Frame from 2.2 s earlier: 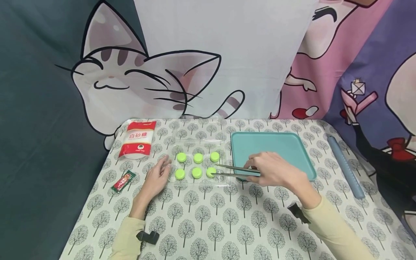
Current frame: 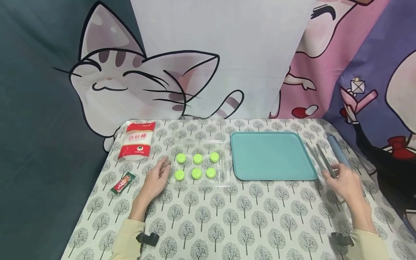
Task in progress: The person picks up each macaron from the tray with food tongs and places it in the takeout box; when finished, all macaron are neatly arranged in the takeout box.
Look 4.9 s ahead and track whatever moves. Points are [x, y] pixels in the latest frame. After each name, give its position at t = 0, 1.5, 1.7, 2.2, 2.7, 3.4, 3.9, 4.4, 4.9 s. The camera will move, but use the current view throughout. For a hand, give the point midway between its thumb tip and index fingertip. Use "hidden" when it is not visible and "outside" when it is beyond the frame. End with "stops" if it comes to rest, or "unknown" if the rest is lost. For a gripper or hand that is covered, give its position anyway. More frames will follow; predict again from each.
metal food tongs: [326, 168] hidden [327, 177] stops
right hand: [330, 169] [290, 133] [271, 128] [233, 128] [224, 123] [231, 112] [231, 145] [230, 179] [229, 183]

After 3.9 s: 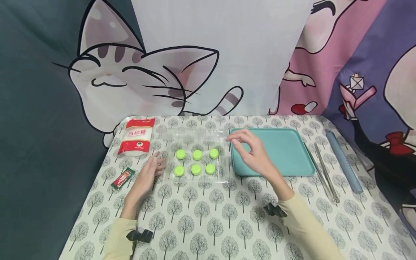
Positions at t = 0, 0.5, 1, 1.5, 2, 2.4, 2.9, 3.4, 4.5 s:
left hand: [156, 155] [157, 161] [162, 175] [164, 177] stops
right hand: [230, 141] [229, 175] [228, 179] [228, 180] [228, 177] [226, 180] [227, 182] stops

